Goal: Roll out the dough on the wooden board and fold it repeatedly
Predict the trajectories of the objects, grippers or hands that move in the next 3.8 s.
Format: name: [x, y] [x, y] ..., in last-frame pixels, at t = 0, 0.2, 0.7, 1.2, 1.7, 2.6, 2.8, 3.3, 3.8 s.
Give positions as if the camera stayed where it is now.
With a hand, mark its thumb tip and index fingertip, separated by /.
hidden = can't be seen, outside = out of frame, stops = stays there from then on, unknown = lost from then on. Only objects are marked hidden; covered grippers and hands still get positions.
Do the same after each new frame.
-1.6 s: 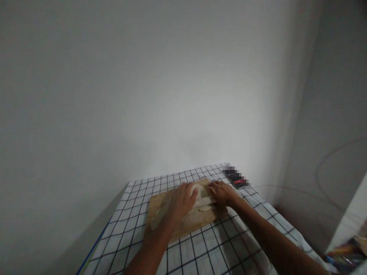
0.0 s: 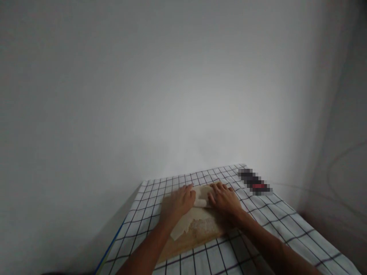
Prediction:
wooden rolling pin: [201, 203] [202, 198] [204, 195] [204, 200] [203, 203] stops
left hand: [191, 194]/[194, 188] [193, 185]/[195, 184] [195, 180]/[194, 183] [194, 186]/[196, 183] [191, 194]/[193, 186] stops
right hand: [210, 193]/[212, 189] [209, 184]/[212, 187] [211, 178]/[213, 181] unknown

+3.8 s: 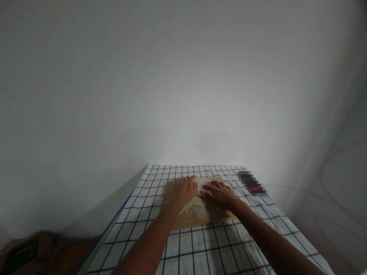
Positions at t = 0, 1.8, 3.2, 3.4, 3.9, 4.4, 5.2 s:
wooden rolling pin: [200, 193] [205, 183] [191, 201] [198, 193] [198, 196] [187, 208] [202, 189]
left hand: [193, 183]/[195, 178] [200, 171]/[199, 170] [189, 184]/[191, 177] [198, 176]/[199, 172] [197, 181]/[198, 175] [178, 199]/[184, 189] [204, 170]/[205, 171]
right hand: [206, 195]/[203, 189] [212, 179]/[210, 177] [201, 206]/[201, 202] [211, 193]/[206, 186] [205, 198]/[203, 193] [197, 220]/[193, 205] [211, 184]/[210, 182]

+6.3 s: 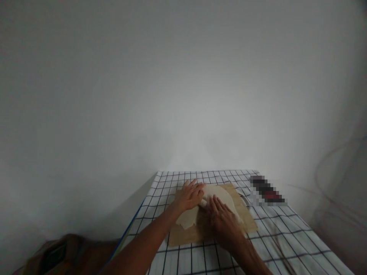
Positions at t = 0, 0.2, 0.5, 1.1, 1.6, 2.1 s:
wooden rolling pin: [205, 204] [200, 207] [199, 211] [232, 178] [239, 175] [241, 177]
left hand: [202, 191]/[206, 185] [195, 199]/[200, 189] [191, 210]/[194, 197] [185, 189]/[187, 186] [209, 183]/[204, 184] [207, 178]/[204, 183]
right hand: [213, 213]/[210, 199] [210, 222]/[205, 206] [213, 223]/[205, 212] [239, 189]/[238, 188] [244, 184]/[241, 185] [246, 185]/[242, 186]

